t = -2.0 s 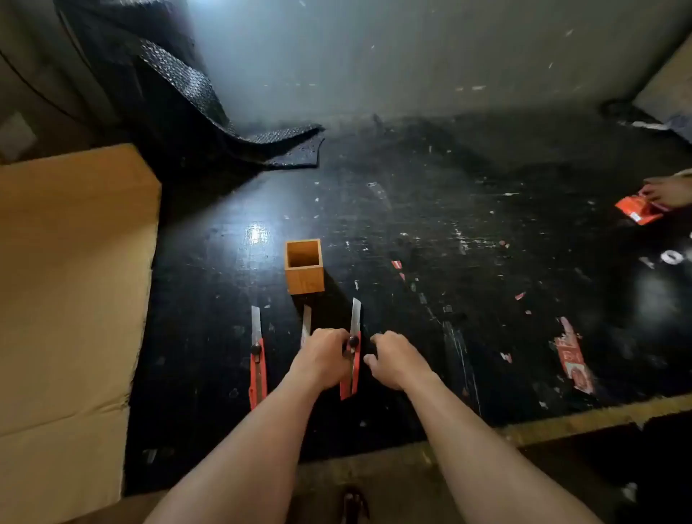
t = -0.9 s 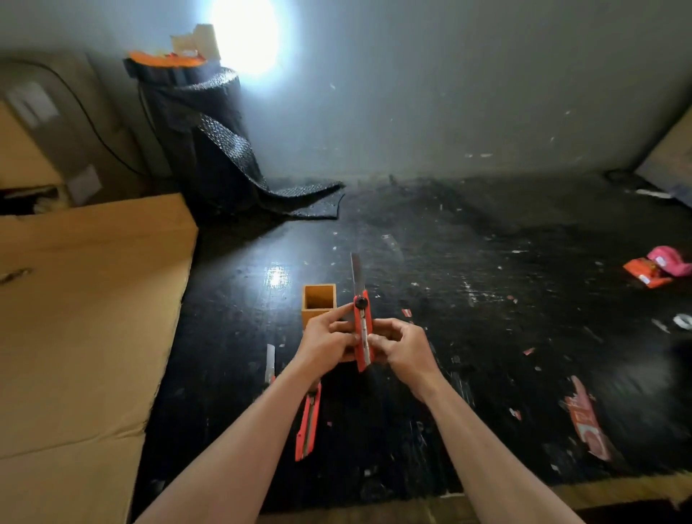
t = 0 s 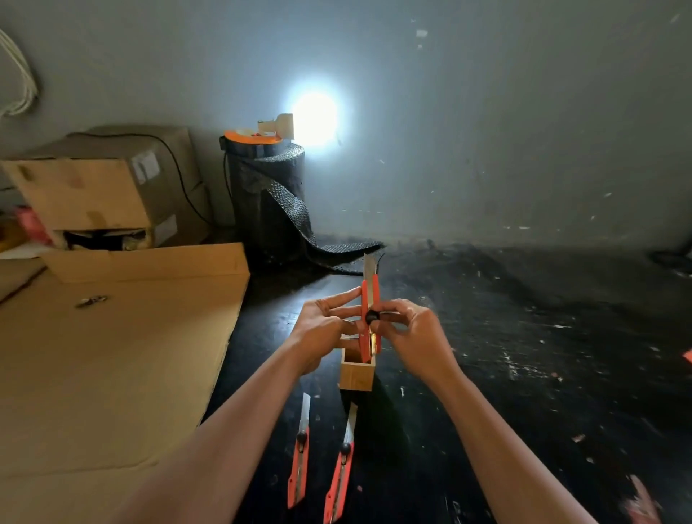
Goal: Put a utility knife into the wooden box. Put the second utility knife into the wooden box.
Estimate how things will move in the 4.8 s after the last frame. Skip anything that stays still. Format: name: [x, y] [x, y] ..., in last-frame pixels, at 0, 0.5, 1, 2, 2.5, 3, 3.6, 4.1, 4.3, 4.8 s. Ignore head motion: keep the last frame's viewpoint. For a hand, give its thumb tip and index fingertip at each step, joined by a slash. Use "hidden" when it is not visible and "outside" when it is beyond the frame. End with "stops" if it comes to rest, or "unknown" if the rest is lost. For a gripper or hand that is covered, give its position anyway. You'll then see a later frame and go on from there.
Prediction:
red utility knife: [370, 313] [367, 306] [368, 306] [368, 316] [368, 312] [362, 338] stops
left hand: [358, 331]/[366, 294] [360, 321]/[362, 286] [359, 322]/[363, 284] [361, 337]/[366, 297] [352, 338]/[341, 313] [363, 362]/[341, 330] [361, 363]/[341, 332] [342, 404]/[329, 377] [339, 440]/[334, 419] [346, 466]/[347, 449]
right hand: [374, 321]/[371, 309] [371, 341]/[368, 319] [365, 336]/[370, 318] [372, 315]/[377, 303] [371, 302]/[373, 297] [364, 329]/[364, 329] [370, 331]/[372, 328] [363, 382]/[364, 375] [356, 427]/[355, 422] [355, 467]/[351, 451]

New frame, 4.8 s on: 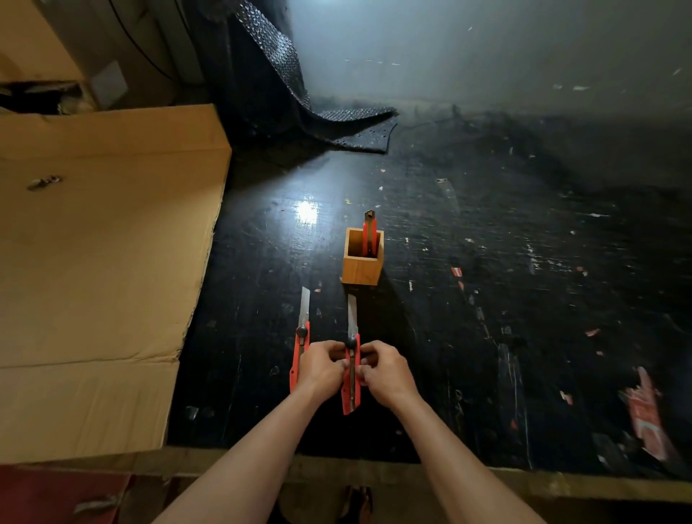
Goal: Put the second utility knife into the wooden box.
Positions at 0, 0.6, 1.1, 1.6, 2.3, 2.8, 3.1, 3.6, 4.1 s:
red utility knife: [351, 362] [365, 266] [381, 201] [390, 188] [389, 180] [388, 174] [390, 171] [386, 173] [377, 186]
left hand: [349, 362]/[350, 345] [356, 284]/[366, 254] [371, 218]/[378, 174] [383, 194]/[389, 146] [382, 180]/[383, 136] [378, 173]/[378, 127] [379, 172]/[382, 123] [376, 173]/[376, 127] [365, 193]/[370, 149]
right hand: [358, 363]/[355, 349] [373, 273]/[374, 261] [390, 202]/[393, 183] [401, 175]/[394, 156] [395, 219]/[393, 200] [382, 217]/[387, 183] [381, 215]/[391, 189] [391, 223]/[381, 197] [373, 211]/[389, 196]

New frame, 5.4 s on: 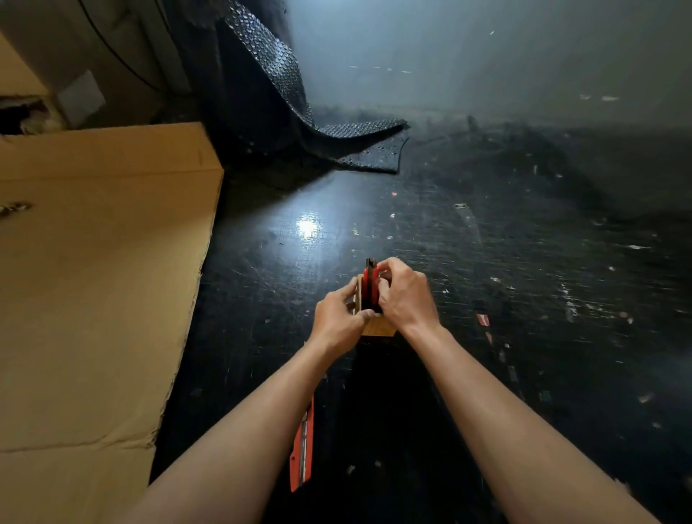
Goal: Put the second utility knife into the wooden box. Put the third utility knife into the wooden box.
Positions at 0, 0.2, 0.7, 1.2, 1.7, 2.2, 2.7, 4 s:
red utility knife: [304, 432] [304, 432] [304, 432] [302, 431] [328, 385] [396, 303] [451, 290] [459, 288]
left hand: [377, 313]/[368, 275] [375, 314]/[360, 278] [322, 374]/[312, 346] [298, 444]/[302, 423] [317, 404]/[323, 376] [373, 342]/[386, 279] [394, 337]/[446, 265] [441, 312]/[462, 241]
right hand: [383, 274]/[379, 270] [385, 273]/[388, 260] [349, 356]/[354, 343] [304, 450]/[305, 445] [330, 412]/[333, 396] [410, 323]/[416, 285] [472, 267]/[462, 232] [461, 336]/[449, 304]

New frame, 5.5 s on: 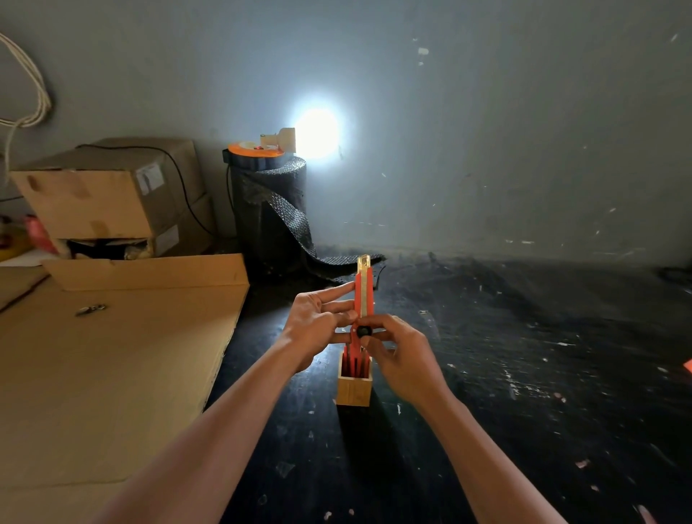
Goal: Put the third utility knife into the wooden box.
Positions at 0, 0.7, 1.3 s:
red utility knife: [363, 307] [359, 319] [363, 337]
left hand: [355, 318]/[359, 284] [350, 333]/[355, 303] [358, 372]/[337, 340]
right hand: [364, 339]/[357, 322] [361, 316]/[369, 297] [366, 329]/[369, 328]

